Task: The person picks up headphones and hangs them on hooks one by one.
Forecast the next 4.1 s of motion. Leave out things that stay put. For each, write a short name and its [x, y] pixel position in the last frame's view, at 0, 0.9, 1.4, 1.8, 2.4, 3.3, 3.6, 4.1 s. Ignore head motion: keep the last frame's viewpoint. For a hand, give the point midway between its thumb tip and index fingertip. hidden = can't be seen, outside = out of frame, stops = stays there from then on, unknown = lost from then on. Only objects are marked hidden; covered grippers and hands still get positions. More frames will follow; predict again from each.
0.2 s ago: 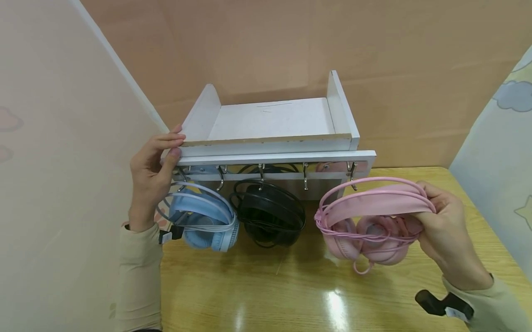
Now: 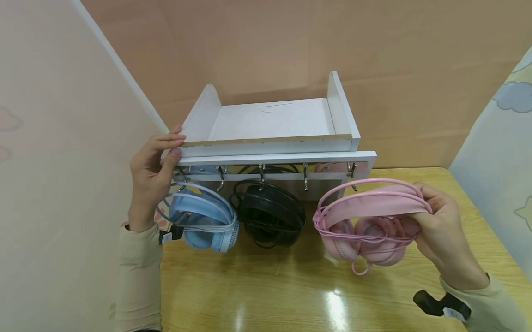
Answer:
pink headphones: [369, 224] [359, 223] [357, 223] [357, 222] [356, 221] [354, 220] [354, 219] hidden
right hand: [408, 203] [396, 205] [391, 205] [390, 204] [387, 203] [388, 204] [390, 206] unknown

